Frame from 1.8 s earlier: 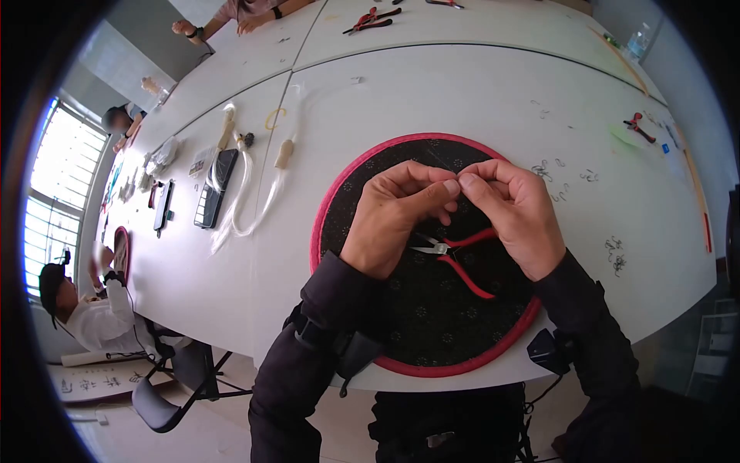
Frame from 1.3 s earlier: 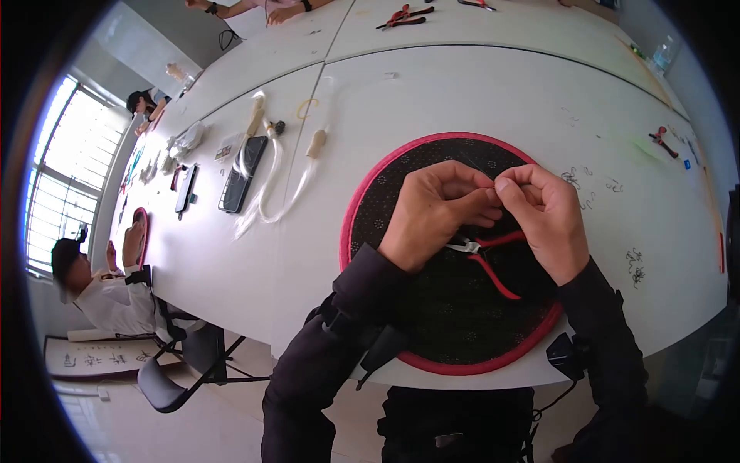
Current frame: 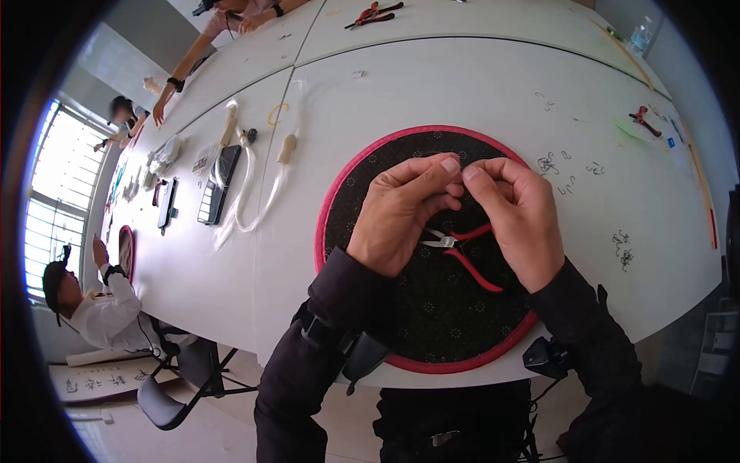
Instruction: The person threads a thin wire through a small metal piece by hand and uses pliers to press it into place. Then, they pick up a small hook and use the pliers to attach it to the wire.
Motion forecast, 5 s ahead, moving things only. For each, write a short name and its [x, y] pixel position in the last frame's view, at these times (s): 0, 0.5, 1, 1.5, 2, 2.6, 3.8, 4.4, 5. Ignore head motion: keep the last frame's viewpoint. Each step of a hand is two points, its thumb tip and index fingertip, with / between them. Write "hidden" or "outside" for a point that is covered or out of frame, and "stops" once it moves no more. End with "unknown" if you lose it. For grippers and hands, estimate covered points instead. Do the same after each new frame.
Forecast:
left hand: [441, 162]/[456, 166] [441, 164]/[456, 165] [437, 163]/[455, 161] [443, 166]/[460, 166] [437, 157]/[449, 164] [463, 187]/[461, 188] [462, 187]/[461, 193] [455, 184]/[455, 186] [441, 160]/[453, 166]
right hand: [472, 170]/[466, 183] [466, 174]/[459, 183] [467, 175]/[462, 182] [463, 180]/[464, 190] [448, 210]/[460, 213] [478, 178]/[481, 173] [472, 176]/[474, 179] [477, 170]/[475, 172] [458, 199]/[458, 178]

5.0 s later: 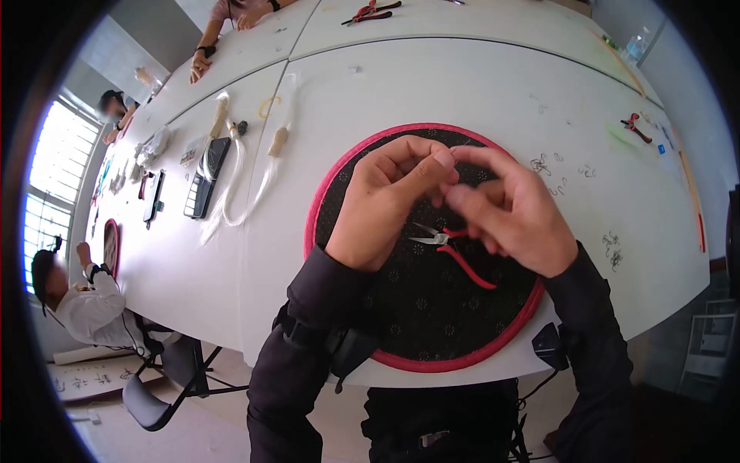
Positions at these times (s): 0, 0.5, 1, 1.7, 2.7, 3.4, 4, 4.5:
thin clear wire with small metal piece: [452, 156] [432, 133] [446, 148] [471, 165] [466, 175] [462, 178] stops
left hand: [441, 155]/[451, 162] [413, 136]/[428, 142] [428, 147]/[437, 153] [453, 179]/[450, 176] [448, 186]/[443, 179] [446, 187]/[440, 180] [447, 190]/[444, 183] [449, 192]/[445, 185]
right hand: [456, 195]/[454, 174] [467, 168]/[456, 170] [494, 149]/[473, 146] [498, 155]/[485, 163] [483, 168]/[489, 172] [478, 175]/[483, 177] [471, 177]/[477, 182] [472, 179]/[479, 185]

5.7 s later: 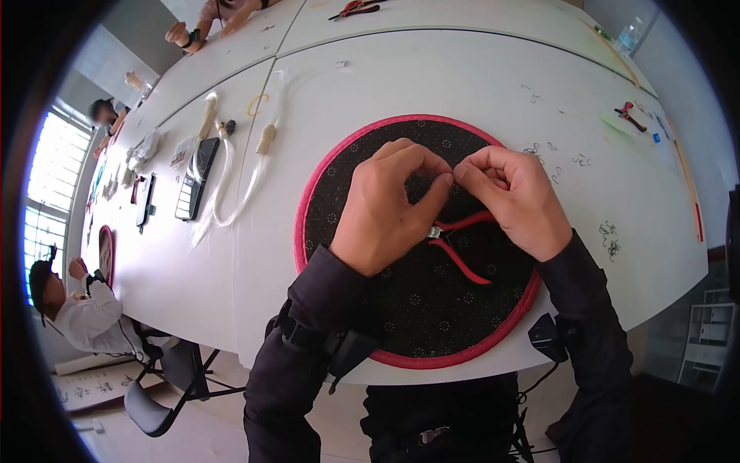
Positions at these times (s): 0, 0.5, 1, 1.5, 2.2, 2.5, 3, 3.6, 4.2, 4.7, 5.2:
thin clear wire with small metal piece: [453, 174] [452, 173] [455, 176] [454, 174] [456, 166] [449, 166] [459, 169] [444, 162] [462, 175] [466, 174] [455, 155]
left hand: [440, 181]/[437, 172] [442, 179]/[435, 171] [444, 184]/[441, 172] [442, 183]/[437, 173] [444, 171]/[438, 171] [436, 167]/[431, 168] [448, 181]/[445, 176] [428, 165]/[425, 161] [450, 190]/[450, 184] [454, 187]/[455, 182] [441, 162]/[435, 161]
right hand: [459, 169]/[463, 182] [462, 173]/[466, 182] [463, 172]/[463, 182] [464, 169]/[465, 178] [469, 162]/[466, 168] [468, 172]/[469, 175] [467, 165]/[466, 169] [460, 182]/[462, 179] [469, 165]/[463, 165] [471, 162]/[460, 166] [461, 173]/[460, 176]

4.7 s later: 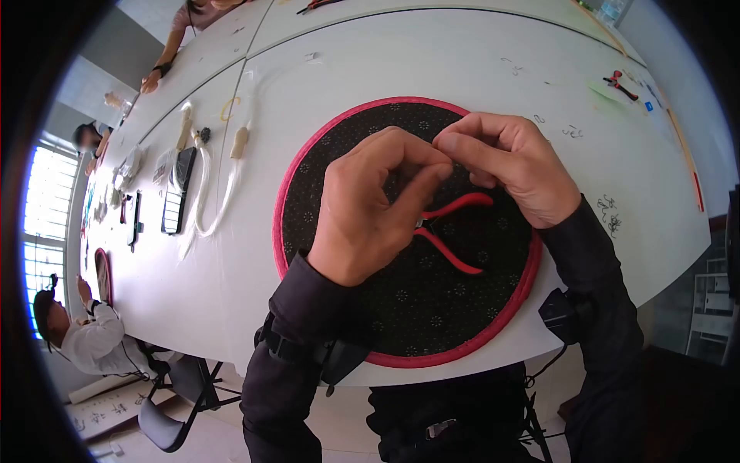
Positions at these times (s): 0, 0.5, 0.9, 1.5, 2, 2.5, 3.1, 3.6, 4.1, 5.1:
thin clear wire with small metal piece: [443, 155] [428, 135] [425, 138] [437, 153] [444, 153] [426, 137] [443, 156] [434, 145] [426, 145] [434, 144]
left hand: [431, 171]/[432, 165] [413, 144]/[406, 144] [408, 149]/[401, 146] [421, 163]/[421, 161] [427, 169]/[424, 163] [406, 146]/[402, 143] [427, 173]/[425, 168] [422, 151]/[418, 150] [411, 152]/[407, 147] [424, 152]/[419, 151]
right hand: [446, 141]/[436, 147] [436, 154]/[437, 158] [439, 164]/[444, 159] [446, 147]/[450, 144] [451, 142]/[451, 148] [442, 168]/[446, 162] [449, 143]/[452, 144] [442, 154]/[446, 159] [443, 162]/[448, 157] [445, 155]/[445, 159]

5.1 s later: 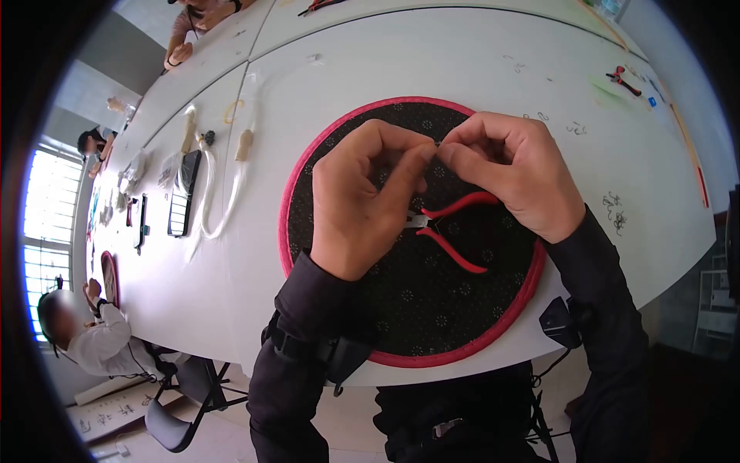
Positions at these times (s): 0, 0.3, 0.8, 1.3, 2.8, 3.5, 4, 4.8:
thin clear wire with small metal piece: [437, 144] [430, 141] [444, 156] [436, 144] [429, 142] [445, 154] [428, 141] [448, 159]
left hand: [426, 152]/[422, 150] [416, 149]/[410, 147] [436, 173]/[430, 168] [421, 154]/[418, 150] [413, 150]/[410, 147] [433, 167]/[429, 162] [414, 150]/[411, 148] [435, 170]/[431, 167]

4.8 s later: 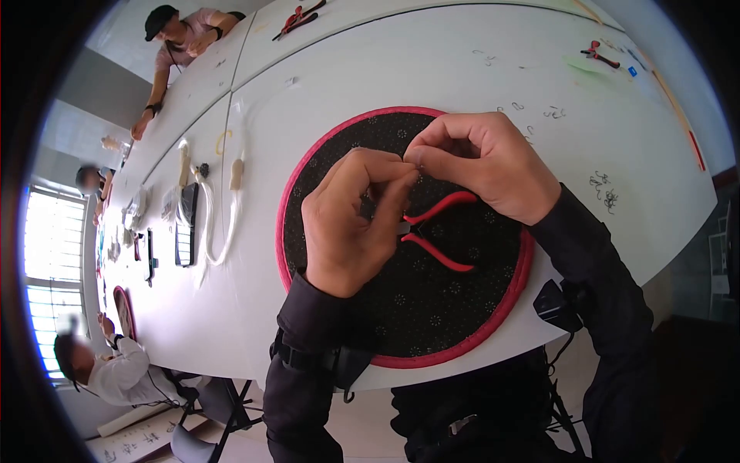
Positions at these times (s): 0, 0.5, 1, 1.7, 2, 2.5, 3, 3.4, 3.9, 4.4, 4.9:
red-handled needle-nose pliers: [410, 229] [410, 229] [410, 229] [425, 175] [395, 157] [390, 160] [474, 51] [413, 144] [394, 141] [481, 50] [501, 56]
thin clear wire with small metal piece: [416, 167] [375, 155] [368, 143] [340, 143] [354, 140] [350, 146] [346, 137] [348, 135] [348, 140] [353, 142] [343, 144]
left hand: [406, 179]/[400, 177] [357, 145]/[361, 150] [318, 144]/[335, 151] [325, 142]/[335, 145] [341, 147]/[344, 150] [345, 152]/[345, 152] [335, 151]/[346, 158] [337, 149]/[350, 154] [338, 149]/[354, 156] [340, 155]/[350, 158] [332, 152]/[343, 158]
right hand: [415, 158]/[414, 162] [407, 179]/[408, 184] [425, 150]/[433, 153] [435, 196]/[443, 175] [390, 168]/[408, 160] [385, 175]/[406, 167] [467, 55]/[481, 79] [413, 141]/[421, 166] [388, 146]/[414, 167] [477, 37]/[486, 73] [496, 50]/[506, 79]

